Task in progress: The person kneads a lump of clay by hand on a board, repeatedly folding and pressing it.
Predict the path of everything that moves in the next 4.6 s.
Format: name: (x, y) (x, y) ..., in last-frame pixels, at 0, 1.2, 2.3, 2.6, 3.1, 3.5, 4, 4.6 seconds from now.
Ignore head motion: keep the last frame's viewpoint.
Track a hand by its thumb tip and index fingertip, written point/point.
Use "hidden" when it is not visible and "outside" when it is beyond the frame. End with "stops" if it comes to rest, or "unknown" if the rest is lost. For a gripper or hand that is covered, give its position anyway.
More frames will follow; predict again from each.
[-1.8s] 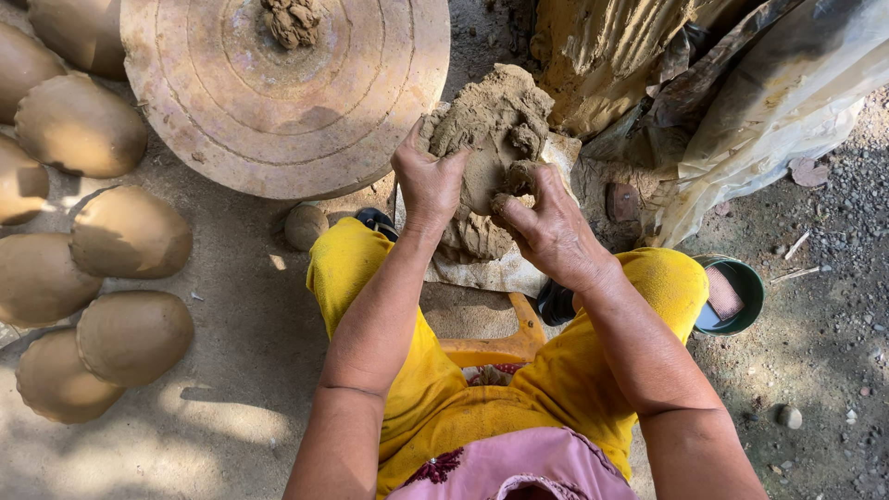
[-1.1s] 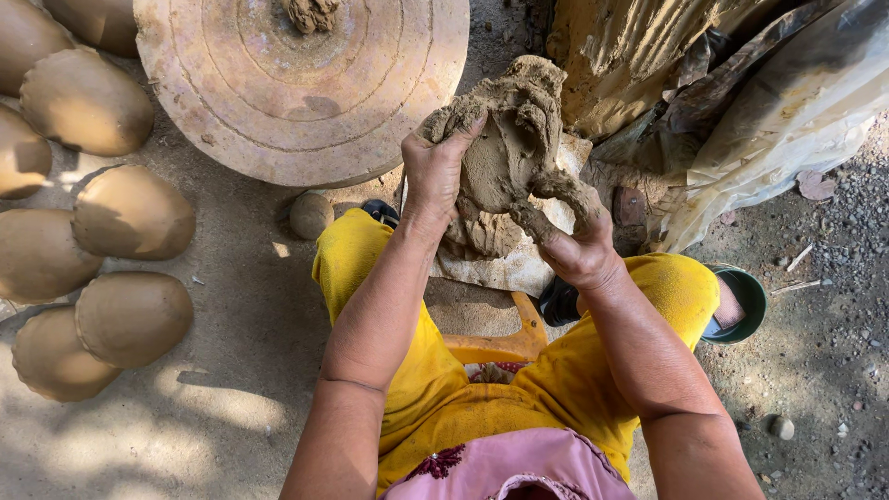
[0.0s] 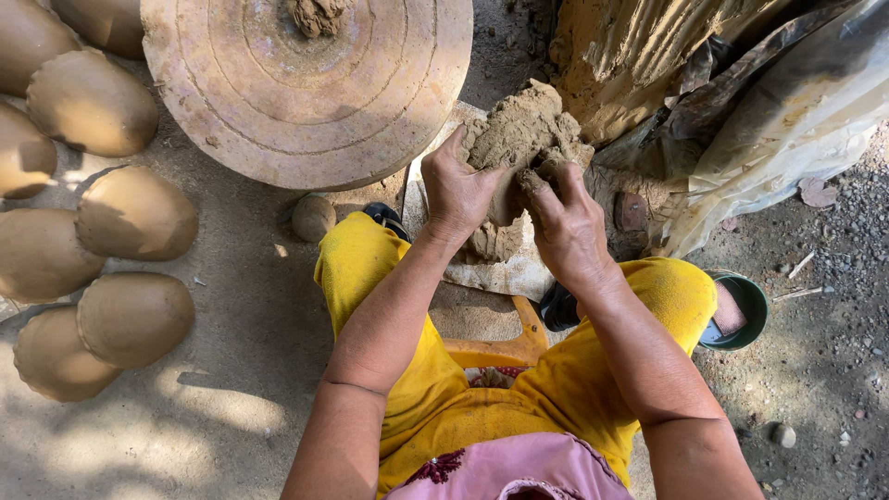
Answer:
large lump of brown clay: (520, 142) (470, 124) (558, 161) (539, 164) (526, 148) (483, 135) (487, 152) (425, 116)
left hand: (506, 164)/(469, 128) (444, 135)/(434, 114) (518, 226)/(512, 126) (523, 173)/(525, 156) (505, 174)/(462, 126) (461, 136)/(453, 105) (468, 138)/(459, 115) (396, 103)/(387, 93)
right hand: (535, 202)/(528, 179) (605, 35)/outside (578, 165)/(594, 129) (551, 180)/(560, 133) (591, 192)/(636, 87) (540, 198)/(538, 180) (552, 205)/(530, 191) (521, 246)/(514, 237)

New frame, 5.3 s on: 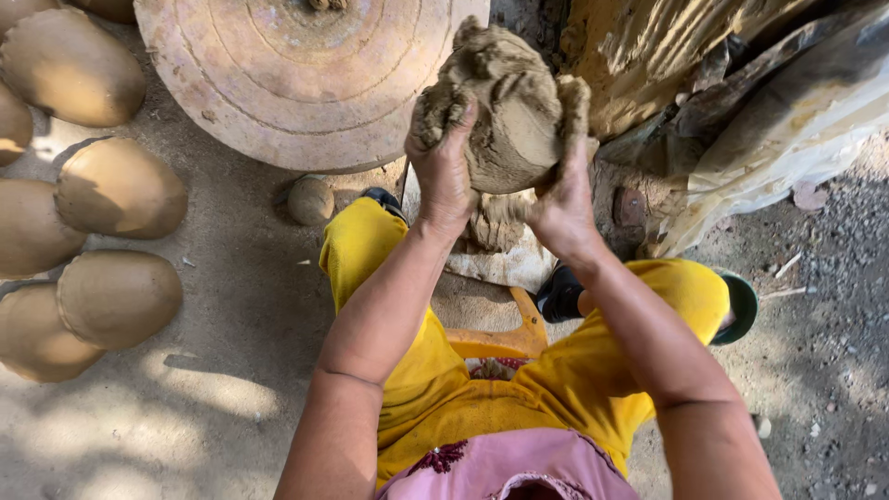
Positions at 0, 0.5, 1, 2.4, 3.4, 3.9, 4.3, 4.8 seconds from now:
large lump of brown clay: (500, 111) (565, 131) (555, 180) (570, 149) (538, 149) (593, 153) (579, 184) (529, 145)
left hand: (472, 113)/(461, 95) (520, 149)/(522, 113) (546, 183)/(546, 153) (487, 151)/(512, 88) (490, 106)/(492, 116) (497, 135)/(528, 100) (562, 194)/(544, 126) (490, 112)/(483, 105)
right hand: (491, 221)/(581, 97) (599, 143)/(626, 117) (564, 181)/(574, 145) (611, 155)/(629, 136) (519, 231)/(626, 107) (638, 148)/(652, 130) (589, 166)/(601, 152) (540, 237)/(658, 90)

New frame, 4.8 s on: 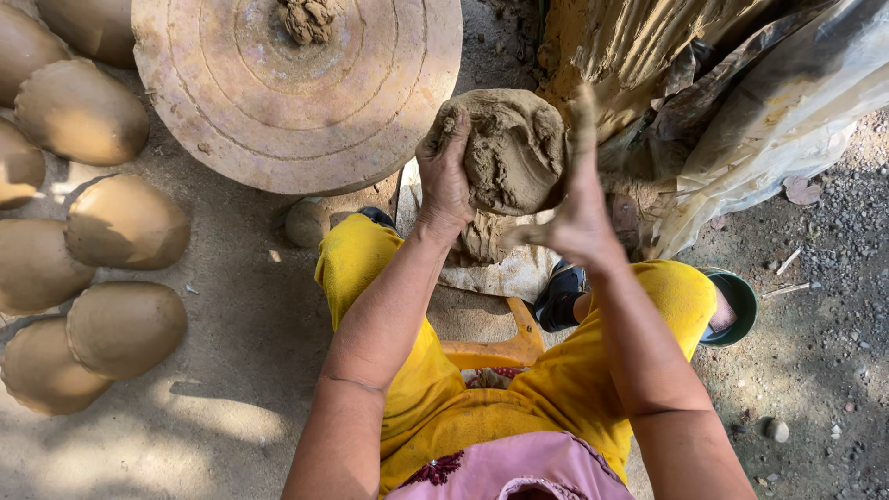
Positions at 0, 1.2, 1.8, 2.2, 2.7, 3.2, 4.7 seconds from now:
large lump of brown clay: (506, 150) (565, 149) (596, 140) (599, 142) (546, 122) (482, 157) (485, 157)
left hand: (464, 121)/(459, 115) (552, 177)/(528, 103) (477, 143)/(447, 83) (570, 200)/(538, 140) (518, 147)/(502, 123) (463, 171)/(455, 147) (489, 169)/(457, 130)
right hand: (514, 237)/(611, 89) (579, 177)/(602, 146) (614, 135)/(641, 116) (613, 152)/(647, 137) (594, 178)/(599, 108) (512, 196)/(534, 187) (489, 212)/(503, 187)

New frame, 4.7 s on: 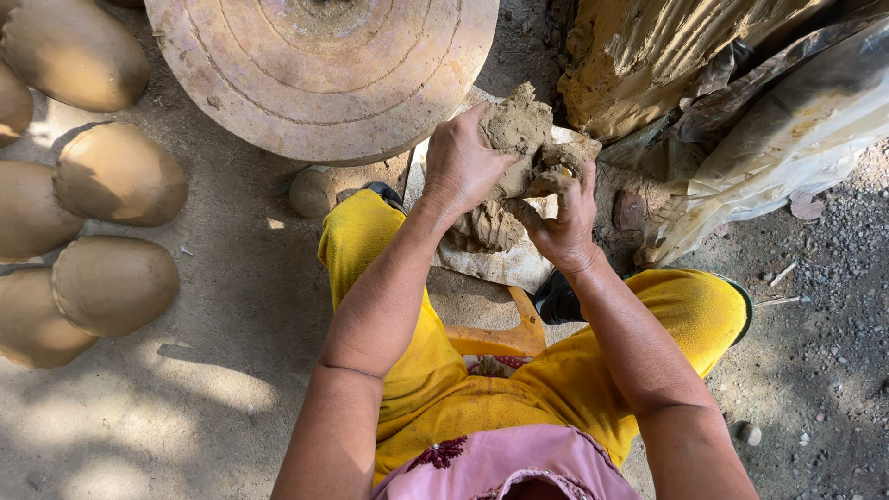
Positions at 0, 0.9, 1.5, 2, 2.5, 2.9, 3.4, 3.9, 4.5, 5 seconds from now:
large lump of brown clay: (518, 143) (516, 138) (535, 128) (580, 121) (572, 168) (530, 170) (561, 187) (558, 190) (576, 142) (570, 189)
left hand: (521, 156)/(492, 111) (517, 159)/(490, 115) (526, 149)/(497, 101) (559, 165)/(538, 116) (582, 173)/(566, 135) (514, 96)/(510, 119) (548, 207)/(562, 108) (574, 178)/(553, 140) (475, 125)/(521, 97) (565, 196)/(547, 169)
right hand: (514, 202)/(534, 178) (829, 191)/(866, 160) (702, 103)/(762, 29) (576, 180)/(662, 89) (568, 189)/(596, 135) (657, 197)/(706, 116) (581, 201)/(612, 121) (574, 197)/(577, 150) (599, 194)/(650, 114) (581, 195)/(588, 156)

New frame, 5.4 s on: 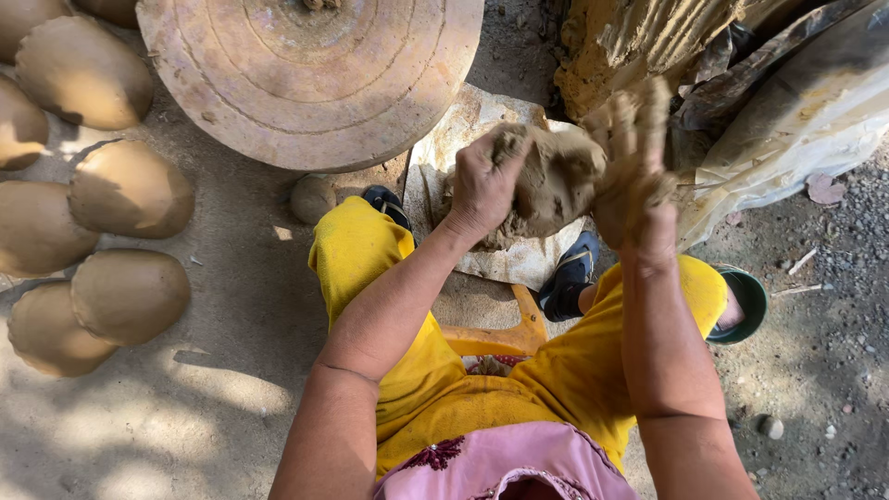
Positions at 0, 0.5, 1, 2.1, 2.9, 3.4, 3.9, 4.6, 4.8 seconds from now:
large lump of brown clay: (546, 178) (553, 159) (566, 160) (483, 225) (486, 188) (509, 160) stops
left hand: (521, 138)/(530, 143) (505, 131)/(521, 127) (495, 137)/(459, 77) (478, 196)/(451, 151) (469, 203)/(454, 192) (473, 239)/(449, 220) (491, 240)/(447, 209) (553, 235)/(537, 206) (554, 241)/(536, 213)
right hand: (648, 190)/(640, 95) (527, 190)/(583, 132) (578, 158)/(595, 140) (487, 254)/(491, 248) (491, 251)/(514, 222) outside (672, 22)/outside (619, 112)/(633, 93) (616, 120)/(627, 102)

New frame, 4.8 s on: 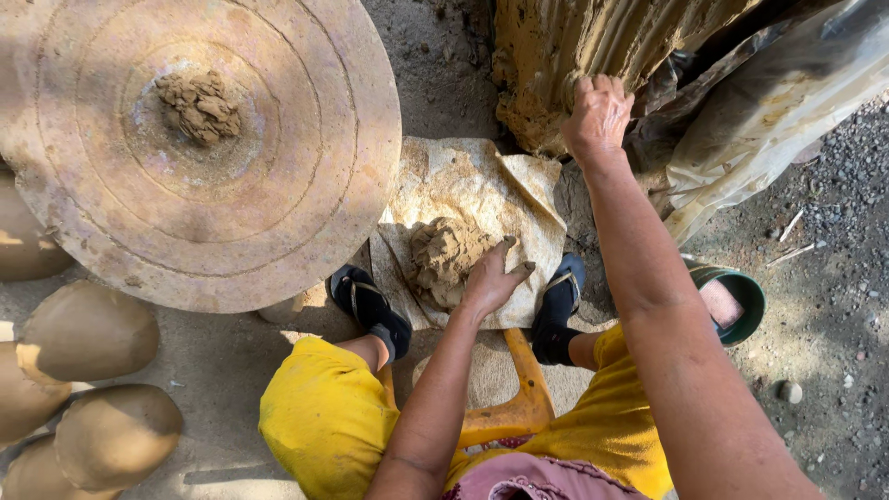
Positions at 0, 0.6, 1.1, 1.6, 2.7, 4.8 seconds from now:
smaller handful of brown clay: (579, 89) (571, 103) (566, 115) (561, 122) (523, 185) (446, 292)
left hand: (529, 278)/(506, 245) (525, 273)/(503, 244) (521, 274)/(503, 248) (520, 276)/(503, 248) (521, 231)/(473, 194) (392, 266)/(453, 254)
right hand: (575, 124)/(584, 103) (574, 131)/(578, 111) (570, 137)/(571, 117) (567, 144)/(566, 124) (531, 192)/(525, 173) (584, 25)/outside

